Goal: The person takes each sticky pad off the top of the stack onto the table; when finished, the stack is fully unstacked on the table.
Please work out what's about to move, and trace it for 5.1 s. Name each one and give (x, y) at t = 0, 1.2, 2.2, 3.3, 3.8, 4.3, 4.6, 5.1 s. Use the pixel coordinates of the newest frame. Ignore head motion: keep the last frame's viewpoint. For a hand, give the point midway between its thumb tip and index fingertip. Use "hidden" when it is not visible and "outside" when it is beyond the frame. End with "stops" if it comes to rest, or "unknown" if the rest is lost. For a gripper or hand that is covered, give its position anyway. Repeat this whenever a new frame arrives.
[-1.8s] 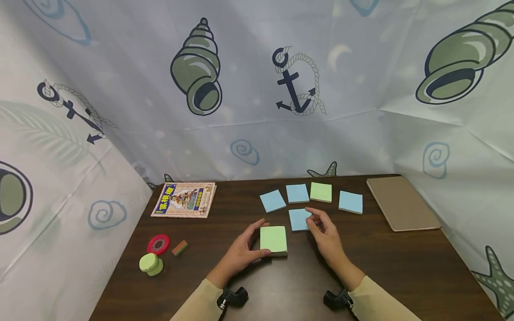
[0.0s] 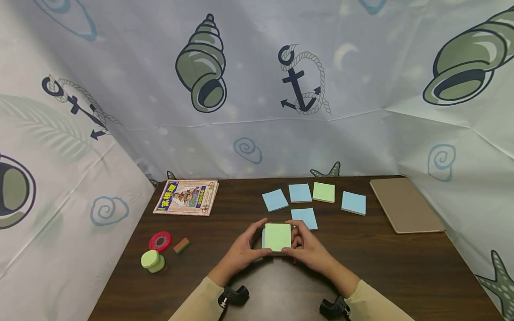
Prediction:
green sticky note pad: (278, 236) (306, 223) (326, 217) stops
right hand: (277, 235) (306, 218) (323, 210) (317, 213) (309, 213) (282, 229) (277, 236) (276, 238)

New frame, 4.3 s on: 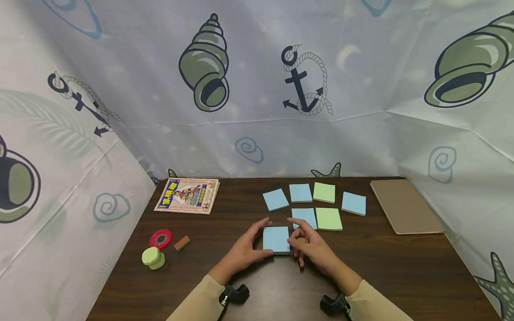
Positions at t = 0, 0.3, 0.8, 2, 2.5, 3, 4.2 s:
blue sticky note pad: (276, 239) (275, 239) (276, 239) (328, 235) (362, 228) (378, 227) (358, 225)
right hand: (282, 228) (277, 235) (276, 237) (328, 230) (361, 227) (378, 225) (355, 229)

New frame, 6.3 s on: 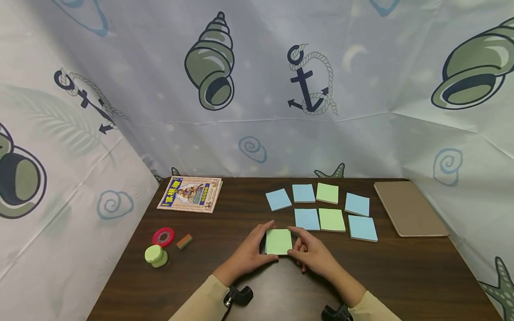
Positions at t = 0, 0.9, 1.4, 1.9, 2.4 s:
green sticky note pad: (279, 242) (281, 243) (301, 245) (312, 244) (309, 247)
right hand: (280, 239) (284, 241) (301, 232) (308, 233) (303, 233)

